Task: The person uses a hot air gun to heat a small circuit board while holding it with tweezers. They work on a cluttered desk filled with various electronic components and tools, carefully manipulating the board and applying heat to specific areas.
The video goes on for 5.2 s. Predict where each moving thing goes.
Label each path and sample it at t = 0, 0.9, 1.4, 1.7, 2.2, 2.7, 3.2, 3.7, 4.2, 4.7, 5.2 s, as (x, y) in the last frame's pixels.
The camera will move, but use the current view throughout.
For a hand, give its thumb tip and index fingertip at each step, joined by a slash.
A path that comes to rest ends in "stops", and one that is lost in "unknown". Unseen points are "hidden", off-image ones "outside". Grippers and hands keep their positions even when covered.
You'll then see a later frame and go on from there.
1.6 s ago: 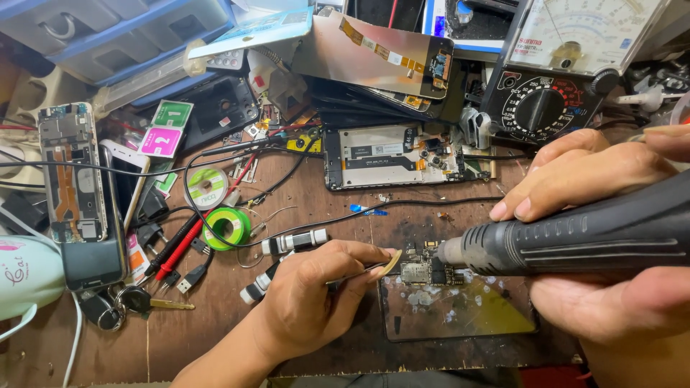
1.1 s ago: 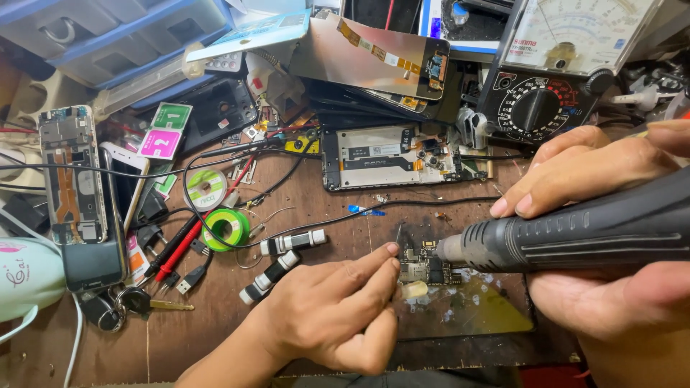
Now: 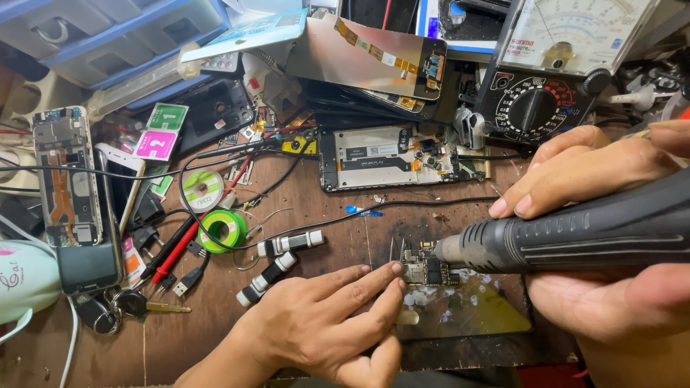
metal tweezers: (395, 260) (344, 247) (351, 248) stops
left hand: (386, 326)/(399, 291) (341, 253)/(325, 250) (349, 253)/(332, 250) (344, 255)/(331, 254) stops
right hand: outside/(623, 130) (688, 294)/(621, 131) outside/(627, 131) outside/(625, 129) outside/(628, 132) outside/(611, 144) outside/(621, 138) outside/(622, 133) (689, 292)/(604, 139) outside/(624, 134) outside/(624, 131)

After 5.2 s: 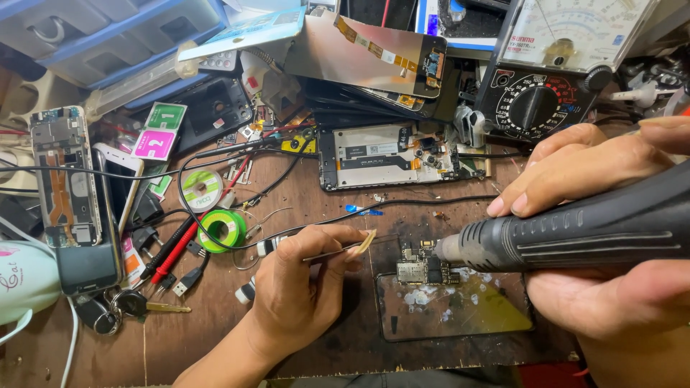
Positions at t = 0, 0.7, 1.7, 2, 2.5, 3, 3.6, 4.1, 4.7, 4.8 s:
right hand: outside/(624, 128) outside/(621, 128) outside/(620, 129) (688, 292)/(577, 172) outside/(612, 137) outside/(619, 138) outside/(629, 127) outside/(628, 129) outside/(620, 136) outside/(613, 143)

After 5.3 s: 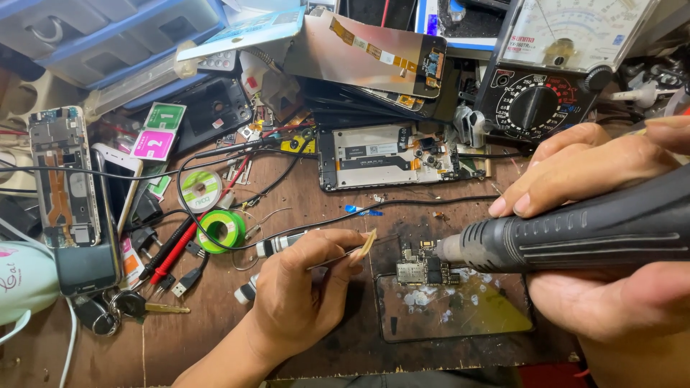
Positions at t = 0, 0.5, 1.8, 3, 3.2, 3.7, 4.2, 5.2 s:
black hot air gun: (578, 235) (577, 235) (576, 234) (576, 233) (580, 231) (594, 221) (594, 222) (590, 226)
metal tweezers: (351, 251) (353, 250) (347, 242) (360, 262) (367, 267) (371, 269) stops
left hand: (350, 260)/(333, 257) (352, 259)/(334, 255) (338, 245)/(326, 241) (354, 267)/(338, 260) (363, 271)/(347, 265) (368, 271)/(351, 265) stops
right hand: outside/(605, 150) outside/(615, 138) outside/(628, 127) (688, 302)/(558, 196) (689, 304)/(619, 145) (677, 289)/(587, 152) (679, 295)/(588, 151) (678, 295)/(601, 150)

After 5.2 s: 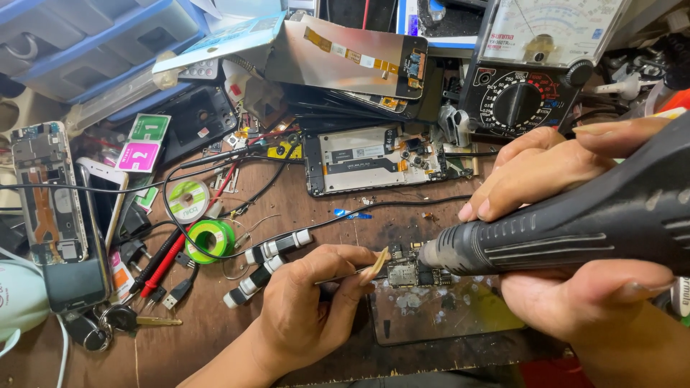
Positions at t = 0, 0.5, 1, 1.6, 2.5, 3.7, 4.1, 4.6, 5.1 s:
black hot air gun: (564, 227) (562, 228) (561, 229) (564, 230) (580, 218) (558, 236) (556, 236) (555, 235) (576, 240)
right hand: (645, 299)/(575, 149) (645, 299)/(579, 146) (647, 300)/(575, 150) (655, 307)/(567, 155) (684, 216)/(578, 122) (632, 311)/(569, 150) (628, 314)/(572, 150) (623, 310)/(550, 157) outside/(595, 159)

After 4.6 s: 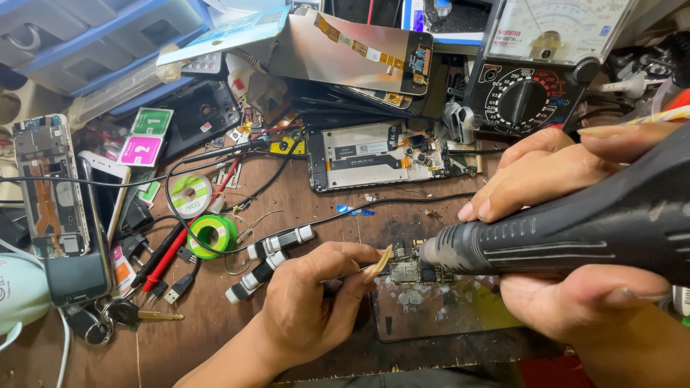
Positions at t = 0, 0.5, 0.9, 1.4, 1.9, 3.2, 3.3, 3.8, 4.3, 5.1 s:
black hot air gun: (565, 231) (586, 236) (594, 228) (592, 228) (586, 228) (590, 228) (591, 229) (591, 229) (596, 231) (585, 279)
metal tweezers: (365, 271) (359, 270) (374, 272) (376, 271) (376, 271) (368, 266) (368, 266) (353, 265) (340, 256) (327, 251)
left hand: (363, 275)/(348, 265) (361, 273)/(342, 268) (376, 276)/(360, 271) (376, 275)/(360, 267) (376, 275)/(360, 268) (369, 271)/(353, 264) (369, 270)/(353, 265) (354, 268)/(335, 262) (342, 262)/(320, 259) (322, 255)/(306, 253)
right hand: (637, 306)/(560, 153) outside/(606, 155) outside/(606, 157) outside/(653, 116) outside/(646, 115) (685, 244)/(556, 203) outside/(557, 203) outside/(561, 202) outside/(565, 205) (634, 285)/(582, 251)

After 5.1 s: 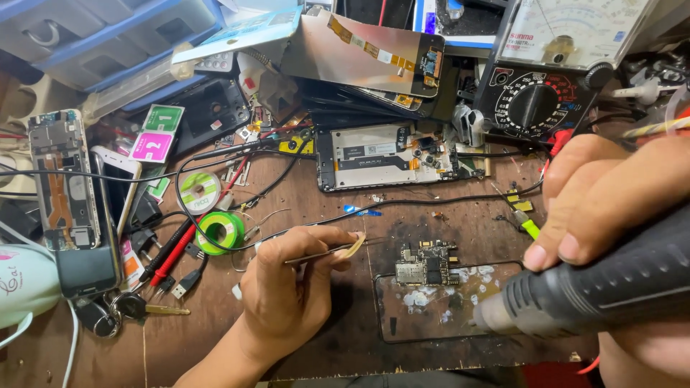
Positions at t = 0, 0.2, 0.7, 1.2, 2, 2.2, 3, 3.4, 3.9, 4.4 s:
black hot air gun: (598, 283) (597, 266) (591, 256) stops
metal tweezers: (335, 250) (341, 247) (343, 245) (342, 246) (352, 254) (352, 254) (346, 249) (341, 253) (350, 252) (340, 249)
left hand: (330, 253)/(314, 251) (329, 248)/(318, 246) (331, 245)/(320, 247) (333, 249)/(319, 249) (346, 260)/(331, 258) (346, 261)/(332, 258) (351, 256)/(327, 251) (349, 257)/(325, 252) (349, 259)/(329, 255) (346, 255)/(322, 253)
right hand: (650, 291)/(595, 256) (672, 229)/(614, 192) outside/(648, 133) outside/(619, 195) outside/(606, 198) outside/(592, 226) outside/(598, 224) outside/(616, 173) outside/(631, 154) outside/(605, 214)

